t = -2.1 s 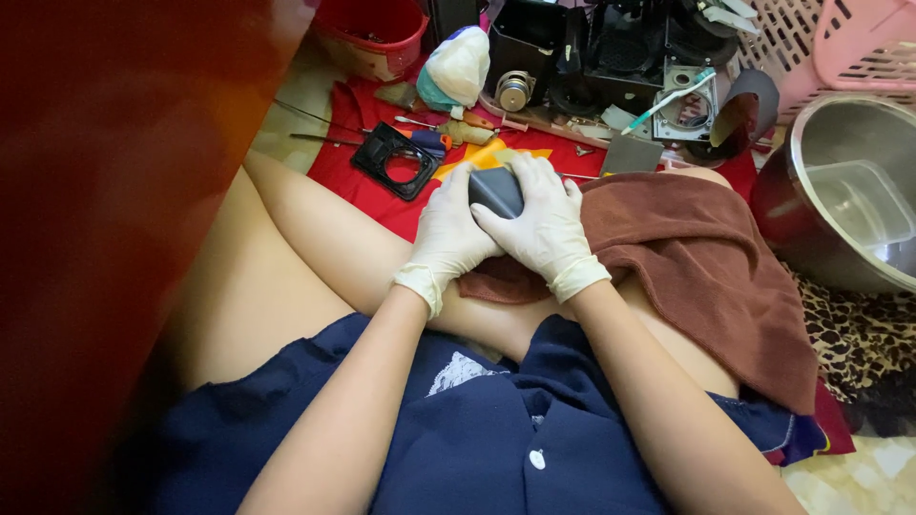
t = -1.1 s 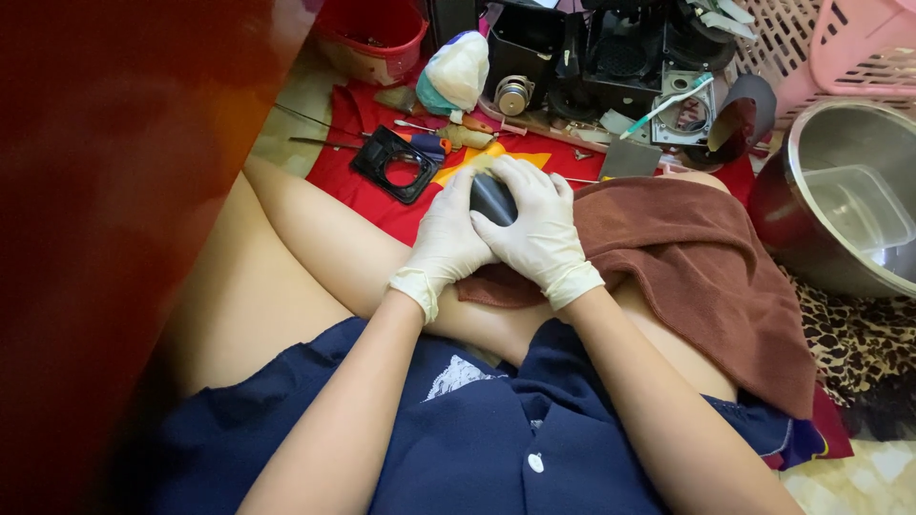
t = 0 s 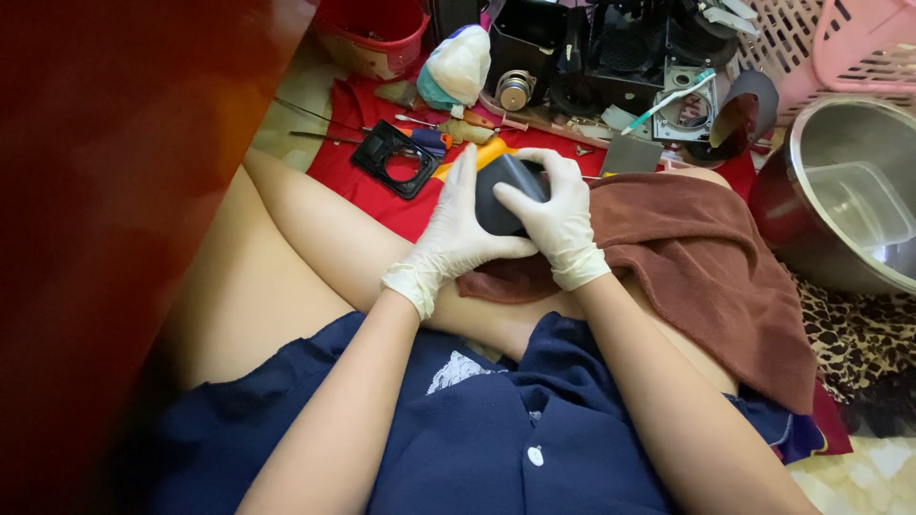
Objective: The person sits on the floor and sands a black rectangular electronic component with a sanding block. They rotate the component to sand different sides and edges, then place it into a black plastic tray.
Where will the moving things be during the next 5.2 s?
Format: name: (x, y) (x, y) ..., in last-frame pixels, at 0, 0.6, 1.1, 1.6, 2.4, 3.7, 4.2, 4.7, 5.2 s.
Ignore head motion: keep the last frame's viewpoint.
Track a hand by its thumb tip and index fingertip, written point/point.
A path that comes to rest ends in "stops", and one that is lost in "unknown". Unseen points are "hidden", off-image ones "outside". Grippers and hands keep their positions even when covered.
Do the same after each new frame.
black rectangular plastic casing: (508, 195) (533, 190) (517, 200) (514, 224) (509, 222) (511, 220) (509, 225) (506, 232) (545, 233)
small yellowish sanding pad: hidden hidden hidden (489, 211) (481, 212) (483, 216) (488, 223) (497, 217) (565, 222)
left hand: (533, 251)/(471, 145) (532, 162)/(488, 163) (521, 208)/(499, 199) (526, 243)/(480, 220) (518, 241)/(470, 210) (521, 243)/(471, 212) (520, 248)/(473, 214) (545, 249)/(497, 206) (537, 270)/(516, 196)
right hand: (497, 194)/(518, 154) (562, 166)/(552, 136) (529, 169)/(532, 143) (489, 202)/(499, 209) (481, 202)/(496, 214) (486, 201)/(498, 215) (492, 197)/(509, 225) (521, 173)/(510, 205) (595, 143)/(579, 197)

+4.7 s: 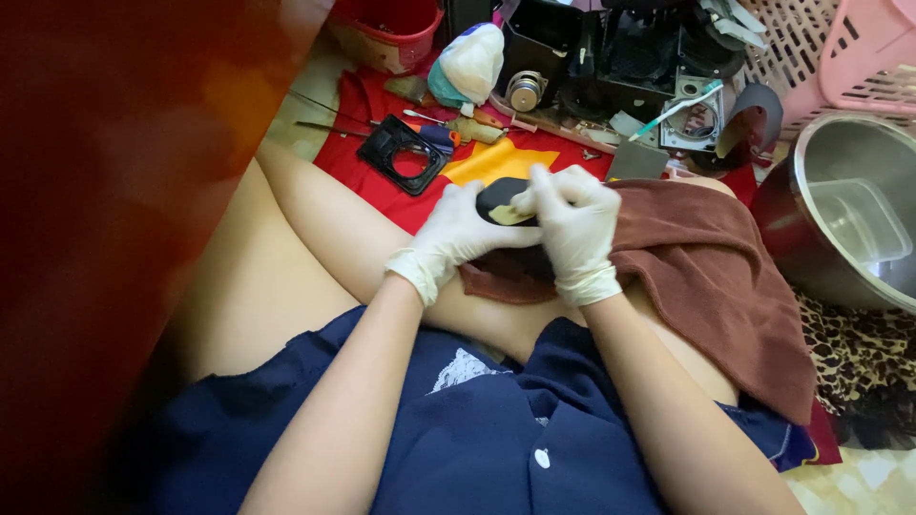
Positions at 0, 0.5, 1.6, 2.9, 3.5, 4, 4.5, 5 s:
black rectangular plastic casing: (515, 229) (555, 231) (498, 194) (493, 198) (488, 203) stops
small yellowish sanding pad: (508, 213) (577, 221) (510, 168) (480, 189) (496, 187) stops
left hand: (555, 247)/(506, 203) (546, 268)/(525, 194) (524, 227)/(462, 192) (490, 201)/(455, 191) (507, 200)/(461, 193) (509, 211)/(459, 191) (514, 226)/(457, 194) (507, 221)/(455, 193)
right hand: (534, 171)/(522, 202) (610, 143)/(592, 196) (516, 180)/(509, 164) (486, 206)/(479, 189) (499, 197)/(494, 182) stops

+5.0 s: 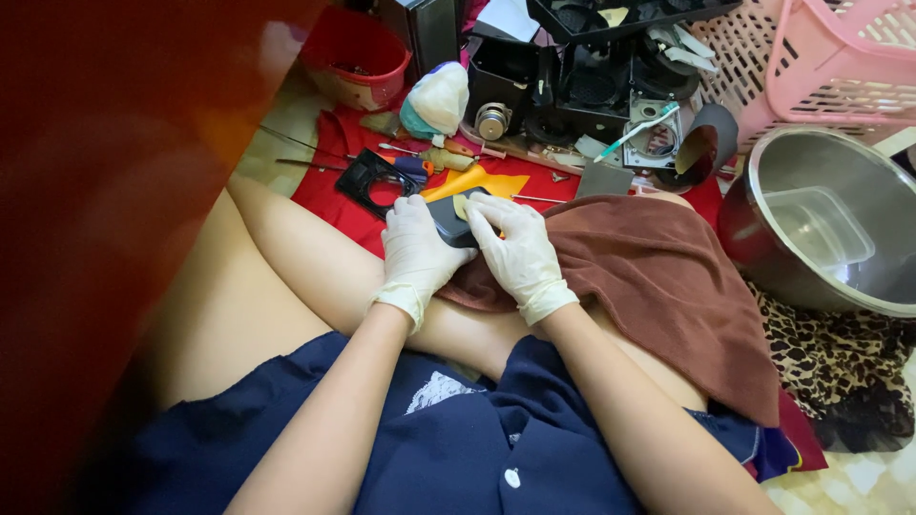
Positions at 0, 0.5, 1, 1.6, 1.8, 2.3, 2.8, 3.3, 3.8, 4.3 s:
small yellowish sanding pad: (462, 206) (461, 206) (469, 208) (452, 201) (469, 219) (462, 220) (445, 223) (425, 218) (436, 227) (433, 224)
left hand: (476, 235)/(426, 211) (479, 233)/(425, 211) (472, 223)/(429, 211) (471, 216)/(430, 212) (476, 243)/(425, 210) (470, 258)/(424, 213) (456, 225)/(422, 218) (426, 230)/(419, 225) (446, 245)/(420, 225) (433, 239)/(422, 226)
right hand: (468, 218)/(459, 204) (465, 217)/(462, 204) (463, 220)/(467, 207) (459, 219)/(454, 198) (486, 204)/(472, 217) (460, 219)/(464, 213) (447, 230)/(447, 222) (419, 238)/(419, 222) (445, 218)/(428, 219) (435, 216)/(431, 223)

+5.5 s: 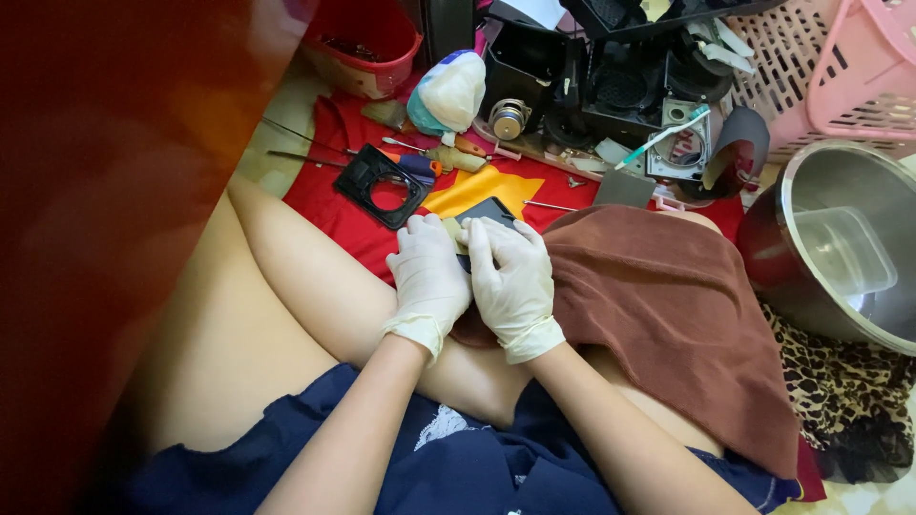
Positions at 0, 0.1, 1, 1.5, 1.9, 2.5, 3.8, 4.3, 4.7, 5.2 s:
black rectangular plastic casing: (477, 223) (476, 223) (457, 245) (457, 243) (453, 240) (467, 240) (459, 240) (463, 236) (468, 242) (474, 238)
small yellowish sanding pad: (455, 230) (454, 230) (462, 221) (454, 218) (464, 210) (485, 194) (468, 193) (460, 205) (470, 206) (479, 207)
left hand: (449, 259)/(436, 231) (452, 255)/(438, 229) (413, 199)/(426, 216) (430, 192)/(437, 216) (420, 194)/(433, 210) (466, 181)/(472, 205) (452, 185)/(464, 204) (441, 194)/(456, 202) (462, 187)/(474, 209) (461, 183)/(469, 225)
right hand: (466, 226)/(452, 233) (469, 227)/(451, 233) (452, 241)/(457, 201) (436, 255)/(447, 200) (447, 246)/(454, 197) (493, 218)/(482, 191) (462, 245)/(459, 199) (458, 239)/(456, 189) (474, 224)/(472, 199) (458, 233)/(488, 198)

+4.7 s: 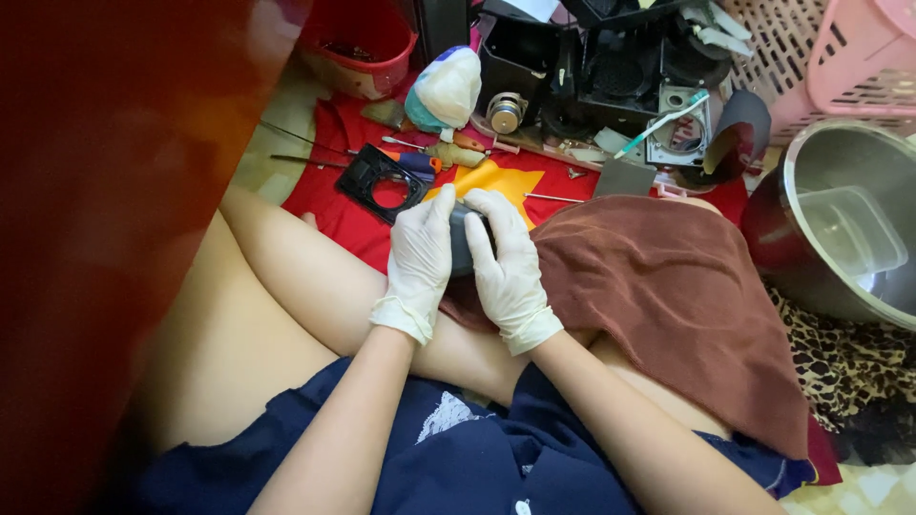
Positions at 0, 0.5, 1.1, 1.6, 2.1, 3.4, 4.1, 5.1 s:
right hand: (466, 221)/(463, 197) (451, 231)/(480, 194) (450, 224)/(475, 198) (458, 224)/(479, 194) (455, 222)/(487, 190) (452, 232)/(480, 192) (458, 221)/(484, 188) (455, 229)/(473, 196)

